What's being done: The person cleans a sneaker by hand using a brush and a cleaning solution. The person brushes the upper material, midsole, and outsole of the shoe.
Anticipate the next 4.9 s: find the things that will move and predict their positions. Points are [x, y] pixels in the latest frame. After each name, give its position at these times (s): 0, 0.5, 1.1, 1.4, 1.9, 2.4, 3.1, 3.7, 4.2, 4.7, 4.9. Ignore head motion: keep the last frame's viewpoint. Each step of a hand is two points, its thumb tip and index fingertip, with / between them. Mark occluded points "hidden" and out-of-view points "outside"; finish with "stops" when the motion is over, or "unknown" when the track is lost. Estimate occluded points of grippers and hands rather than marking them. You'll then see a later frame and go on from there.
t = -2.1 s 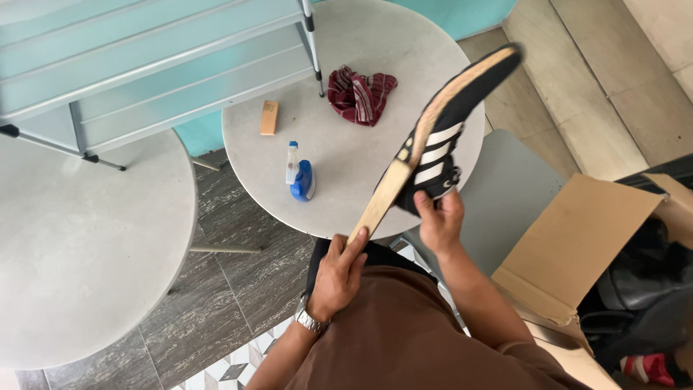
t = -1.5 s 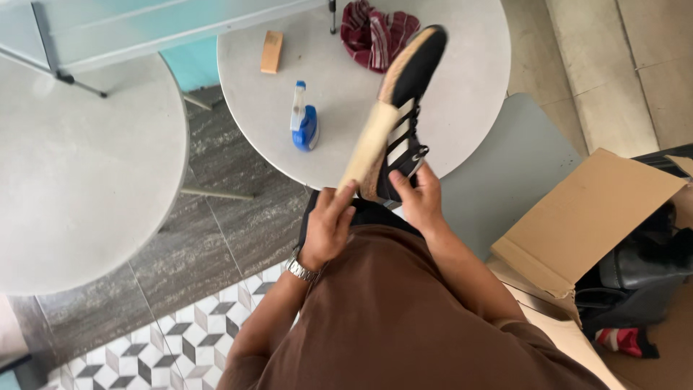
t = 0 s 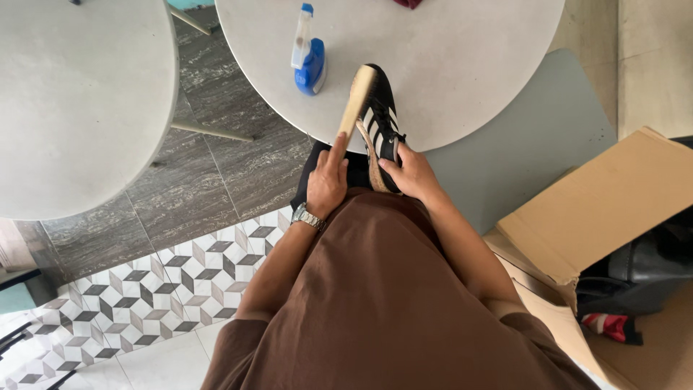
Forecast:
black sneaker with white stripes: [381, 128] [379, 128] [373, 126] [374, 126] [369, 122] [373, 125] [379, 96] [381, 102] stops
long wooden brush: [354, 106] [341, 120] [337, 121] [339, 121] [340, 117] [340, 120] [374, 141] [341, 96] [363, 119] [345, 89] [386, 130]
left hand: [342, 161]/[334, 132] [336, 168]/[328, 140] [336, 168]/[327, 138] [336, 169]/[327, 139] [338, 167]/[329, 138] [334, 170]/[330, 139] [351, 179]/[356, 149] [342, 133]/[333, 111] [354, 158]/[347, 131] [347, 136]/[334, 104] [359, 160]/[365, 127]
right hand: [381, 162]/[388, 149] [411, 143]/[416, 131] [391, 141]/[385, 135] [383, 137]/[379, 130] [369, 175]/[384, 154] [403, 153]/[416, 140] [399, 143]/[421, 111] [394, 148]/[425, 117] [389, 149]/[441, 125] [389, 152]/[396, 149] [391, 153]/[391, 153]

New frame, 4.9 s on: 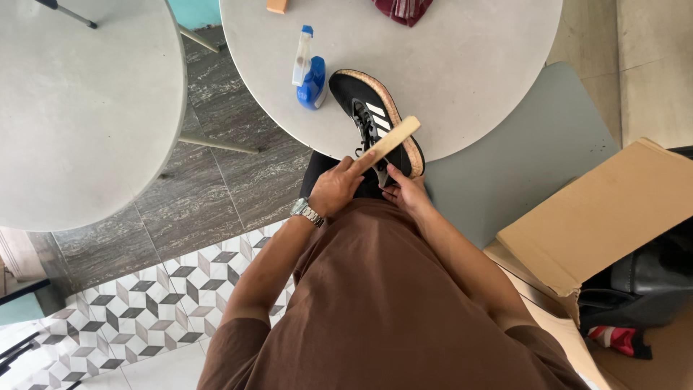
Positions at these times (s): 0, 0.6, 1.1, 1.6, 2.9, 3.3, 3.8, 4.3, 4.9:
black sneaker with white stripes: [379, 121] [378, 125] [379, 121] [383, 120] [398, 93] [396, 106] [404, 100] [402, 109] [397, 141]
long wooden brush: [384, 145] [368, 111] [358, 100] [365, 123] [349, 124] [368, 106] [364, 144] [363, 114] [367, 99]
left hand: [358, 174]/[363, 143] [343, 151]/[351, 125] [342, 144]/[337, 114] [343, 160]/[343, 129] [341, 175]/[332, 141] [349, 157]/[347, 122] [354, 179]/[349, 152] [353, 158]/[350, 131] [354, 153]/[352, 121]
right hand: [390, 167]/[391, 167] [389, 170]/[398, 167] [391, 168]/[390, 170] [395, 163]/[393, 163] [400, 99]/[418, 63] [394, 116]/[411, 84] [405, 107]/[428, 80] [399, 116]/[418, 87] [405, 142]/[403, 114]

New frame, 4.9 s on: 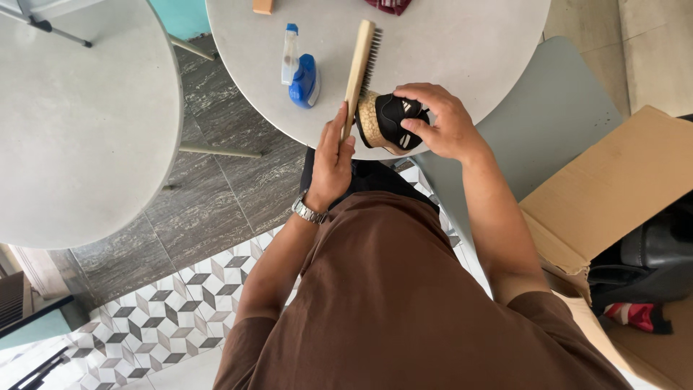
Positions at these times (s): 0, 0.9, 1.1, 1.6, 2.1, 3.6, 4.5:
black sneaker with white stripes: [392, 120] [424, 107] [433, 110] [433, 111] [451, 96] [431, 80] [432, 81]
long wooden brush: [357, 79] [418, 109] [369, 118] [393, 134] [404, 116] [400, 118] [391, 119]
left hand: [350, 137]/[343, 104] [370, 156]/[384, 118] [317, 142]/[348, 121] [332, 152]/[367, 133] [359, 148]/[379, 121] [376, 162]/[381, 133] [364, 164]/[374, 137]
right hand: [401, 121]/[396, 91] [415, 137]/[427, 80] [435, 145]/[429, 90] [440, 151]/[425, 96] [464, 121]/[458, 74] [446, 96]/[481, 77] [455, 87]/[481, 65]

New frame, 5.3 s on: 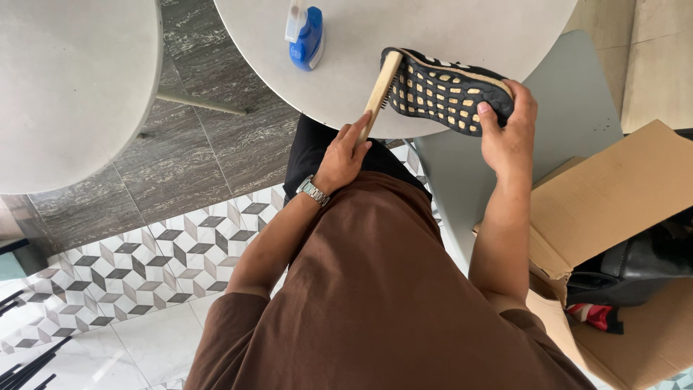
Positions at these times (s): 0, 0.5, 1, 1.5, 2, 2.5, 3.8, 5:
black sneaker with white stripes: [445, 92] [444, 93] [439, 94] [410, 106] [405, 102] [403, 106] [403, 101] [400, 97]
long wooden brush: [379, 94] [384, 93] [380, 89] [354, 93] [364, 96] [337, 113] [355, 94] [402, 135]
left hand: [366, 144]/[363, 111] [362, 141]/[367, 109] [364, 138]/[364, 106] [347, 136]/[344, 110] [350, 144]/[351, 116] [331, 155]/[324, 127] [337, 141]/[335, 111] [376, 167]/[381, 132]
right hand: [483, 104]/[508, 80] [481, 109]/[504, 88] [477, 108]/[499, 90] [456, 125]/[465, 115] [454, 121]/[454, 113] [452, 126]/[450, 118] [450, 125]/[448, 118] [450, 122]/[445, 116]

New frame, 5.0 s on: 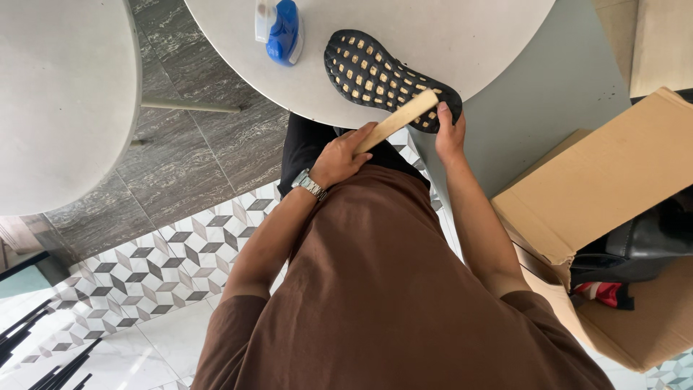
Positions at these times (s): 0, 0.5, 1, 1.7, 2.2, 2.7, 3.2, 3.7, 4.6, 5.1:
black sneaker with white stripes: [391, 81] [392, 81] [389, 81] [392, 75] [391, 72] [394, 73] [394, 68] [390, 70] [368, 70] [365, 72]
long wooden brush: [394, 121] [372, 117] [381, 110] [382, 107] [339, 85] [328, 53] [339, 63] [339, 69] [323, 92] [330, 57]
left hand: [370, 157]/[372, 121] [344, 145]/[351, 110] [341, 132]/[355, 100] [349, 140]/[358, 104] [328, 130]/[313, 96] [330, 96]/[308, 63] [336, 111]/[321, 75] [334, 115]/[324, 81] [327, 136]/[310, 106] [350, 92]/[320, 68]
right hand: [444, 104]/[440, 97] [443, 107]/[440, 99] [439, 107]/[441, 97] [443, 101]/[441, 95] [444, 98]/[441, 92] [441, 102]/[443, 94] [438, 104]/[442, 94] [432, 107]/[443, 93] [372, 98]/[390, 50] [379, 115]/[386, 62]

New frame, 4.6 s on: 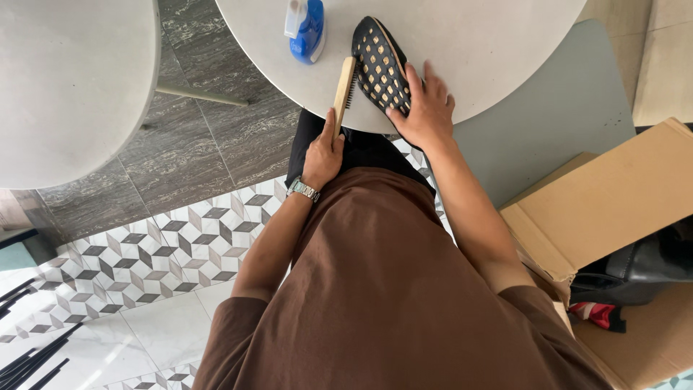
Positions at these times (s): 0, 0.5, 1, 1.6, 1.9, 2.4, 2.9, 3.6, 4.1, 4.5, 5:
black sneaker with white stripes: [390, 78] [386, 79] [390, 81] [392, 82] [419, 69] [416, 80] [406, 87] [400, 95] [400, 105] stops
long wooden brush: [342, 95] [353, 62] [359, 39] [359, 50] [347, 55] [366, 52] [350, 84] [325, 96] [324, 101] [332, 105] [384, 102]
left hand: [341, 138]/[328, 107] [369, 98]/[342, 72] [370, 82]/[348, 55] [369, 95]/[346, 64] [354, 106]/[334, 72] [363, 108]/[351, 67] [359, 135]/[341, 97] [336, 140]/[315, 107] [328, 144]/[313, 109] [312, 142]/[318, 106] [369, 137]/[372, 104]
right hand: [390, 106]/[414, 60] [395, 123]/[408, 72] [391, 126]/[408, 75] [392, 125]/[407, 72] [422, 101]/[418, 54] [405, 107]/[407, 63] [405, 112]/[393, 78] [403, 127]/[384, 107] [407, 120]/[423, 86] [403, 131]/[413, 95] [402, 128]/[413, 95]

